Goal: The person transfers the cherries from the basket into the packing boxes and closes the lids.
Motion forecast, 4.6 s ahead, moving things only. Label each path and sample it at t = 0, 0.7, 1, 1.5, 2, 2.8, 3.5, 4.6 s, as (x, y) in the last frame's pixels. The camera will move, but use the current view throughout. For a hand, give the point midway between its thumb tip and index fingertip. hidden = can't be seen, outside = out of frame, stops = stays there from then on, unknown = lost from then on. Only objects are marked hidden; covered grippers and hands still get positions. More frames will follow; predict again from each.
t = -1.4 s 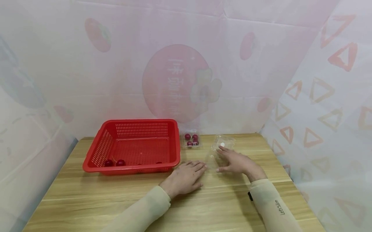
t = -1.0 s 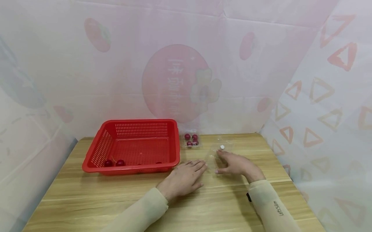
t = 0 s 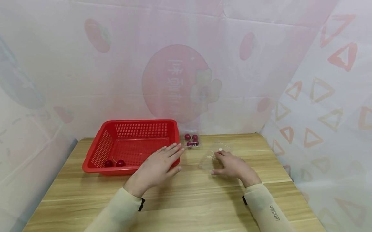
clear plastic clamshell box: (215, 158) (215, 158) (215, 158) (215, 159) (215, 159) (214, 159) (210, 161) (205, 161)
dark red cherry: (120, 164) hidden hidden hidden (120, 160) (123, 157) (133, 154) (159, 150)
left hand: (178, 158) (154, 153) (146, 155) (129, 154) (118, 161) (122, 162) (132, 157) (158, 153)

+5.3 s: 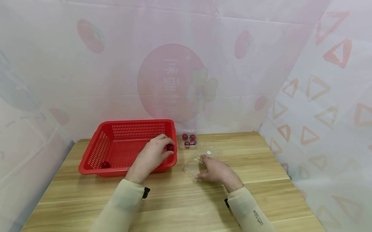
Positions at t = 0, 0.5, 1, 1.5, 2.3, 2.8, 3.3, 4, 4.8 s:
clear plastic clamshell box: (202, 161) (202, 161) (203, 161) (203, 161) (210, 161) stops
dark red cherry: (170, 148) (181, 150) (189, 153) (192, 155) (197, 159) (202, 159) stops
left hand: (169, 150) (180, 151) (187, 155) (190, 154) (195, 159) (200, 161) (200, 161) (199, 160) (190, 149)
right hand: (194, 165) (193, 166) (193, 165) (193, 165) (200, 166) stops

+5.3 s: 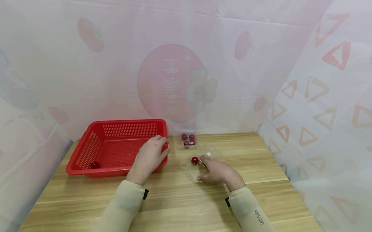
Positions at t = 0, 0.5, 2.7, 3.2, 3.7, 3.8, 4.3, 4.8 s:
dark red cherry: (95, 166) (95, 166) hidden hidden (114, 156) (118, 155) (131, 153) (140, 151)
left hand: (165, 147) (146, 146) unknown

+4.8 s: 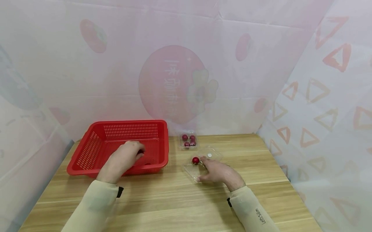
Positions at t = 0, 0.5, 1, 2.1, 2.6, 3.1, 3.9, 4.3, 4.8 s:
dark red cherry: (141, 151) (150, 152) (159, 151) (182, 159) (190, 165) (195, 169) (195, 173) stops
left hand: (140, 156) (149, 155) (158, 153) (179, 160) (188, 166) (193, 171) (192, 174) stops

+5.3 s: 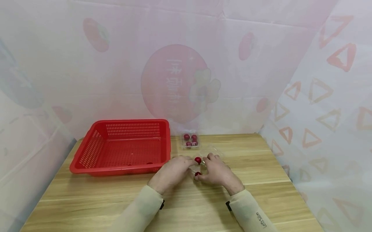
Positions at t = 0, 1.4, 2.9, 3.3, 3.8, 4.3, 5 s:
dark red cherry: (149, 163) hidden (151, 161) (147, 154) (143, 158) (144, 159) (149, 152)
left hand: (189, 166) (156, 153) (147, 162) (147, 157) (142, 162) (142, 163) (148, 157)

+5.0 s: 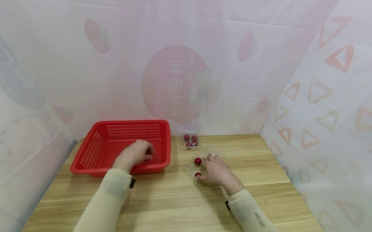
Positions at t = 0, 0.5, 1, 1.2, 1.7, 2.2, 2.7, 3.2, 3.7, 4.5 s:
dark red cherry: (149, 152) (155, 149) (163, 148) (166, 149) (176, 153) (183, 158) (189, 163) (192, 165) (194, 167) (195, 170)
left hand: (148, 157) (154, 156) (163, 151) (167, 152) (178, 155) (184, 159) (188, 164) (190, 165) (190, 166) (187, 159)

